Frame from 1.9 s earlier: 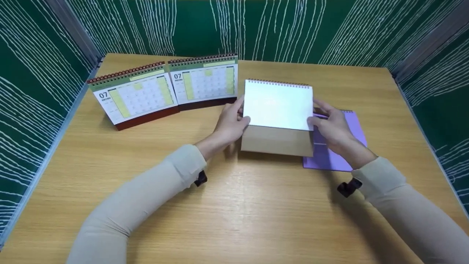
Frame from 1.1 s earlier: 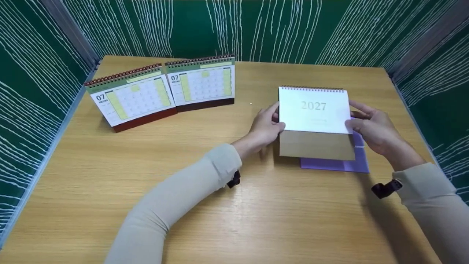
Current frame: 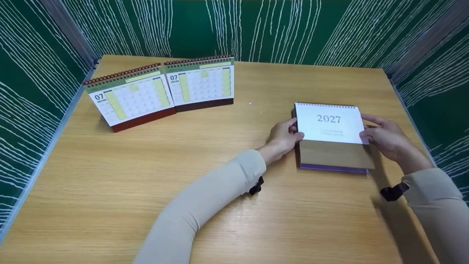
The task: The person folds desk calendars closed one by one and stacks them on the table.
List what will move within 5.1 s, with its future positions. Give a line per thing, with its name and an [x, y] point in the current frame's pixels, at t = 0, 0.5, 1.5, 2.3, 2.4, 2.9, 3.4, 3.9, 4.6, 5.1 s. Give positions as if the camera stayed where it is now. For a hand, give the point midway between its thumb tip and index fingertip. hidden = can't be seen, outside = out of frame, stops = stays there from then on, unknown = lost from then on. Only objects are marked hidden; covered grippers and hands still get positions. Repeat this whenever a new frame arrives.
left hand: [309, 125] [309, 127] [311, 130] [289, 120] [280, 117] [237, 99] [207, 86] [189, 85] [184, 84] [184, 85]
right hand: [369, 122] [368, 125] [368, 128] [360, 119] [357, 117] [338, 104] [310, 95] [295, 88] [272, 77] [256, 70]

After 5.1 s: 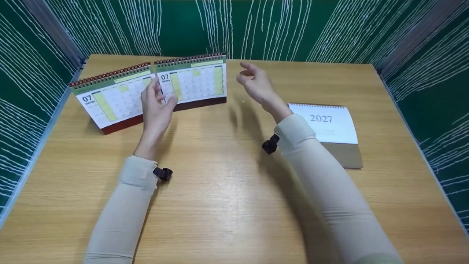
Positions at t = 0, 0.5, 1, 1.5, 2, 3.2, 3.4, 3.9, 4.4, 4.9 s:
left hand: [176, 84] [176, 84] [176, 85] [178, 86] [178, 86] [175, 82] [172, 81] [169, 79] [164, 79] [162, 78]
right hand: [249, 67] [238, 61] [235, 58] [235, 57] [232, 57] [233, 42] [234, 42] [239, 41] [243, 46] [242, 53]

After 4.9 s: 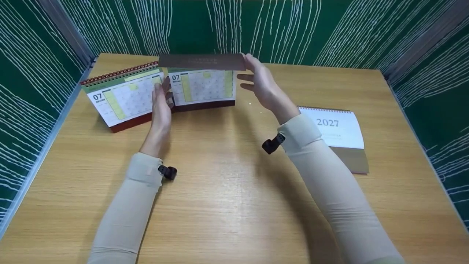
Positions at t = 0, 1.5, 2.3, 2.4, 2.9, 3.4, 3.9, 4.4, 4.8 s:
dark brown desk calendar: [202, 82] [204, 84] [204, 84] [204, 85] [205, 84] [204, 85] [204, 88] [206, 91] [217, 96]
left hand: [172, 78] [180, 81] [182, 82] [182, 82] [182, 82] [181, 83] [180, 81] [181, 80] [192, 82]
right hand: [252, 55] [248, 71] [246, 71] [246, 71] [247, 69] [246, 68] [246, 70] [249, 71] [262, 77]

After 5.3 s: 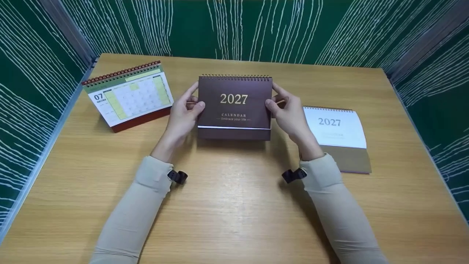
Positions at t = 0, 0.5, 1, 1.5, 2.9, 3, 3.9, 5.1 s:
dark brown desk calendar: [234, 107] [241, 112] [244, 114] [243, 116] [243, 129] [243, 130] [243, 134] [244, 135]
left hand: [211, 91] [218, 95] [221, 97] [221, 100] [224, 111] [224, 112] [224, 116] [224, 111]
right hand: [278, 89] [284, 94] [286, 96] [286, 98] [282, 108] [281, 109] [277, 116] [282, 108]

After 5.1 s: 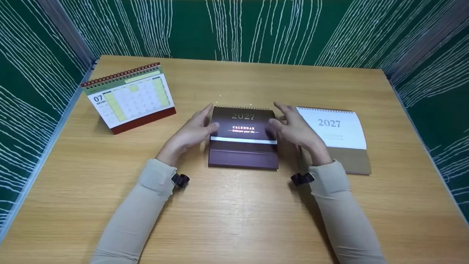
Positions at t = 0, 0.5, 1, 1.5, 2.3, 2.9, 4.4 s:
left hand: [224, 112] [232, 103] [235, 105] [239, 112] [243, 120] stops
right hand: [281, 109] [274, 98] [267, 103] [262, 112] [261, 119] stops

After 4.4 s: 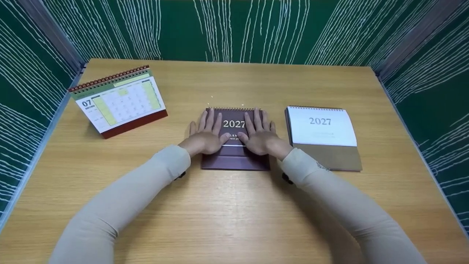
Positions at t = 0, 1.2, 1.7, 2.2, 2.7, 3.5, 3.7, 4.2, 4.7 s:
dark brown desk calendar: [234, 139] [235, 138] [235, 138] [235, 138] [235, 138] [234, 135] [235, 133] [237, 128] [243, 125]
left hand: [235, 121] [212, 120] [210, 123] [214, 123] [217, 124] [217, 123] [217, 121] [218, 112] [222, 106]
right hand: [251, 120] [279, 122] [281, 125] [280, 126] [277, 124] [274, 124] [272, 121] [277, 112] [284, 107]

